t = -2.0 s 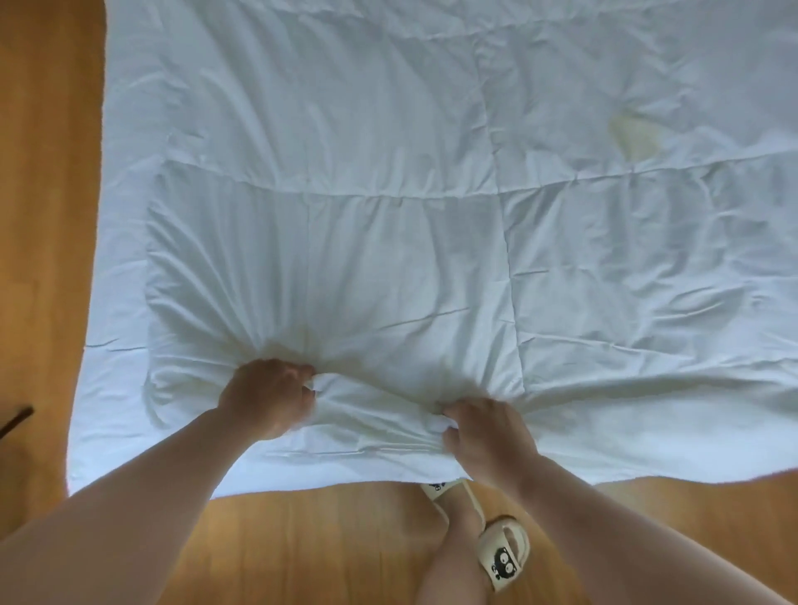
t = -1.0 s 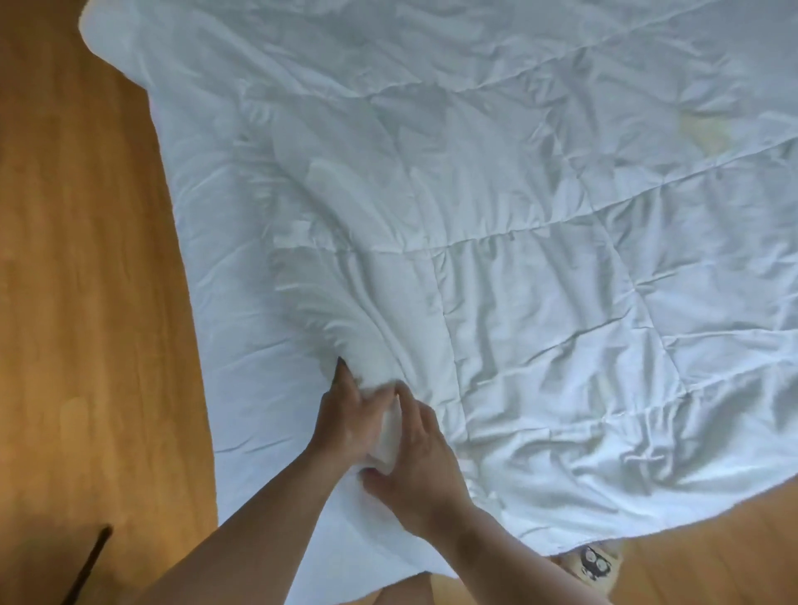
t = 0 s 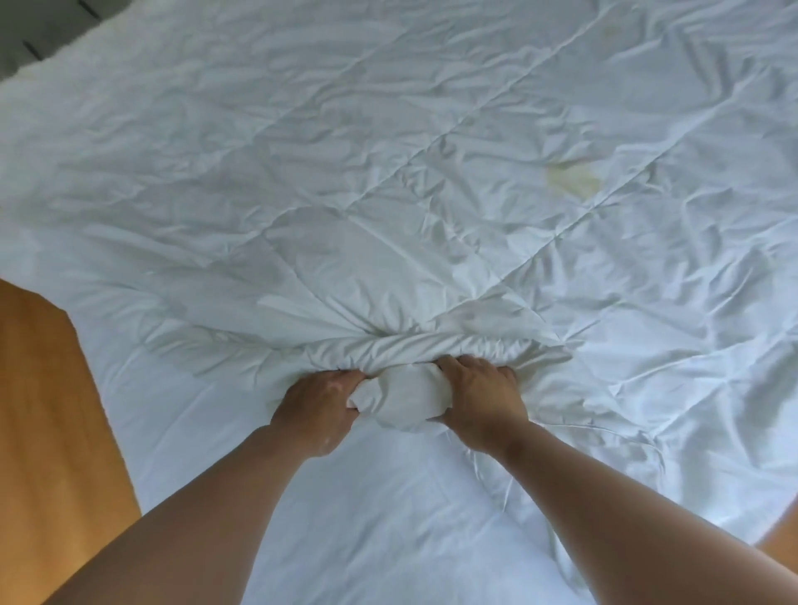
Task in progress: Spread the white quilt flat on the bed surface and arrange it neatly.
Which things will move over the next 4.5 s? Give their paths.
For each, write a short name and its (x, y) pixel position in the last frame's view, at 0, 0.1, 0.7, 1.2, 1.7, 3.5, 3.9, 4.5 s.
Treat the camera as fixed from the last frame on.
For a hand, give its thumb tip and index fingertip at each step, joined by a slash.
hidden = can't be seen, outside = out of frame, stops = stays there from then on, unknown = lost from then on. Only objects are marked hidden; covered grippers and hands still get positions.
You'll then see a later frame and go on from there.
white quilt: (449, 200) (433, 200) (306, 314) (306, 384) (294, 378) outside outside outside
left hand: (363, 402)/(371, 373) (361, 410)/(366, 384) outside/(266, 593) outside outside outside outside outside
right hand: (426, 414)/(438, 369) (422, 420)/(434, 386) outside outside outside outside outside outside

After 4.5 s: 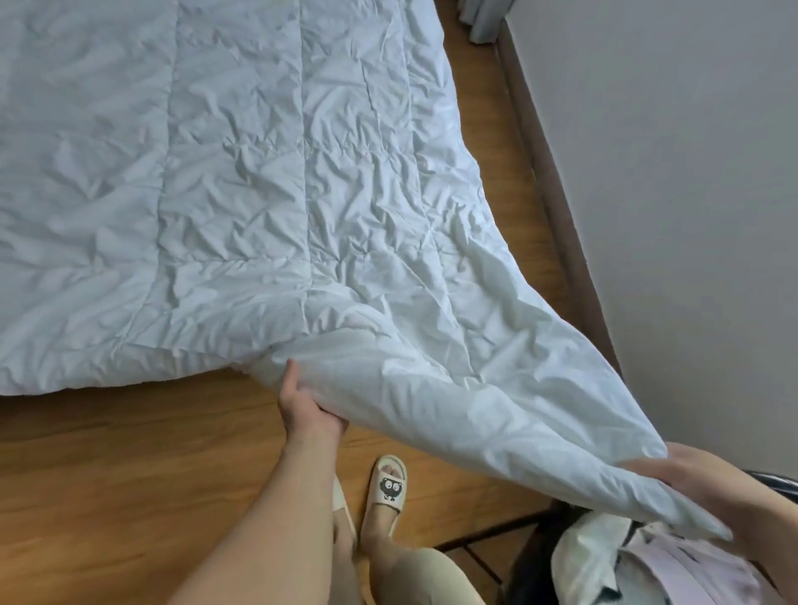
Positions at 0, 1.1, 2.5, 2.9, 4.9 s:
white quilt: (249, 187) (74, 121) (259, 79) (259, 79) (382, 120)
left hand: (306, 353)/(327, 351) (27, 420)/(55, 419) (358, 428)/(349, 427) (439, 308)/(432, 307) unknown
right hand: (630, 471)/(625, 476) (428, 450)/(440, 433) (521, 492)/(521, 484) (556, 419)/(552, 422) (480, 350)/(479, 354)

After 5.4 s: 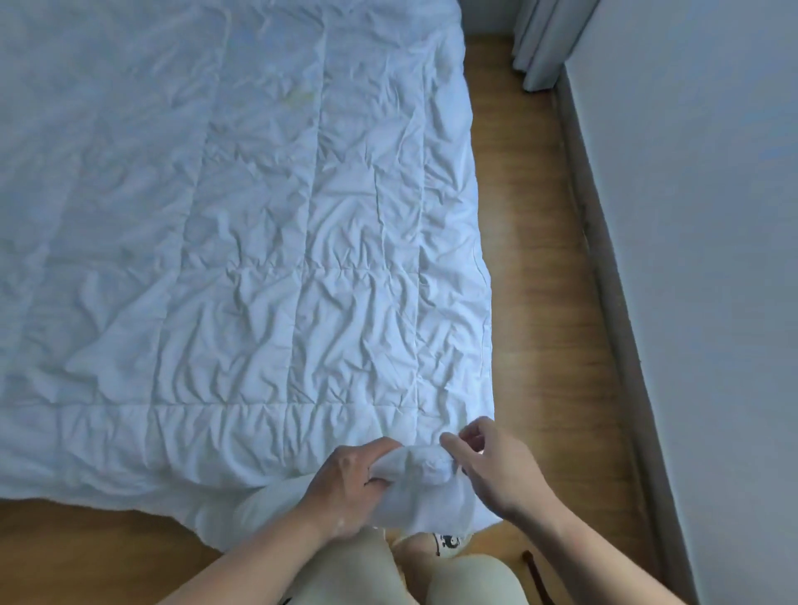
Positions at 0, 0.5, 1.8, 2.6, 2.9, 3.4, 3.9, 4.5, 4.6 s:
white quilt: (237, 237) (211, 211) outside outside outside outside outside (372, 6) (363, 3)
left hand: (380, 478)/(402, 454) (471, 412)/(442, 402) outside outside outside outside outside outside outside
right hand: (448, 433)/(457, 444) (493, 380)/(514, 388) outside outside outside outside outside outside outside

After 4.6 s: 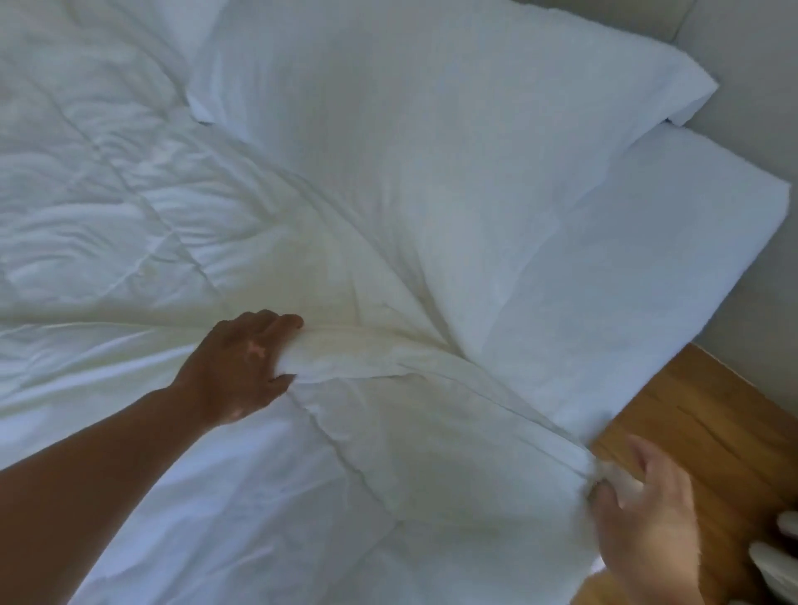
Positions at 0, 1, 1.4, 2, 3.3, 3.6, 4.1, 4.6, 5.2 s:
white quilt: (274, 437) (27, 335) (116, 238) (181, 209) (18, 356) outside outside outside outside
left hand: (290, 380)/(292, 329) outside (101, 92)/(95, 83) (207, 125)/(197, 126) (9, 548)/outside outside outside outside outside
right hand: (598, 488)/(619, 445) (166, 336)/(158, 319) (251, 180)/(265, 188) (286, 187)/(306, 212) (148, 368)/(167, 336) (13, 460)/(12, 422) outside outside outside

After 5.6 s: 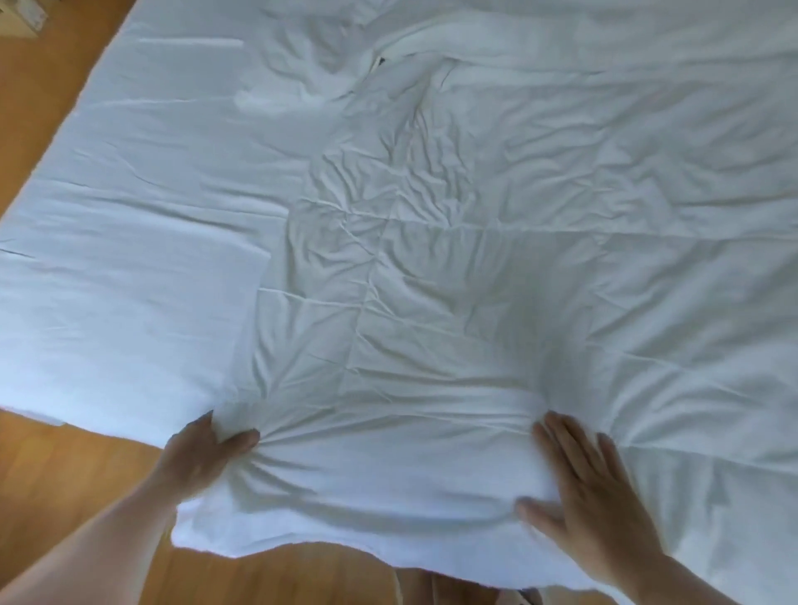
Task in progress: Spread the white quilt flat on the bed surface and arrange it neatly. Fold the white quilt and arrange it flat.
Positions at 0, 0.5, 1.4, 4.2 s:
white quilt: (524, 262) (552, 304) (751, 294) (515, 139)
left hand: (259, 439)/(237, 430) (263, 465)/(209, 439) (796, 575)/(785, 497) outside
right hand: (522, 508)/(543, 436) (536, 518)/(555, 447) outside outside

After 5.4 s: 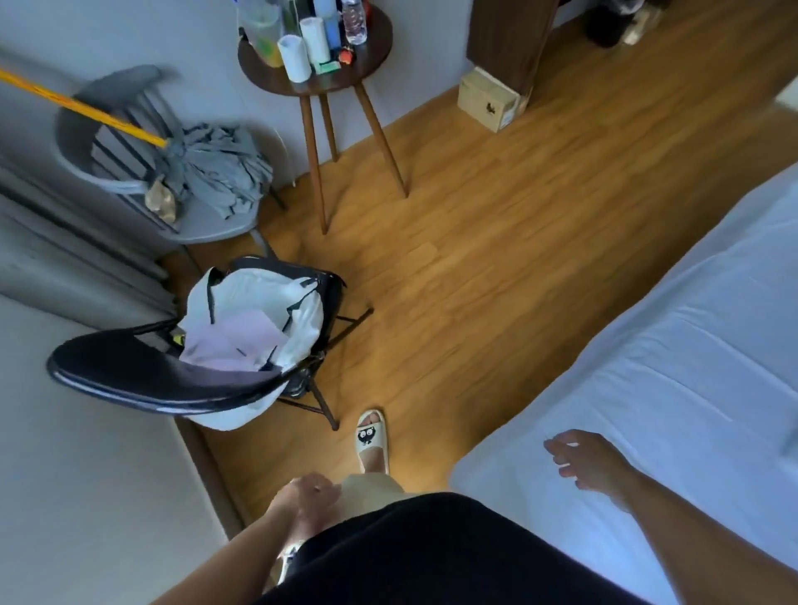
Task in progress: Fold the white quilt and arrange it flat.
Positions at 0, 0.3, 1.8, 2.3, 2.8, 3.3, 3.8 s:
right hand: (544, 445)/(553, 452) (526, 377)/(528, 386) outside outside outside outside outside

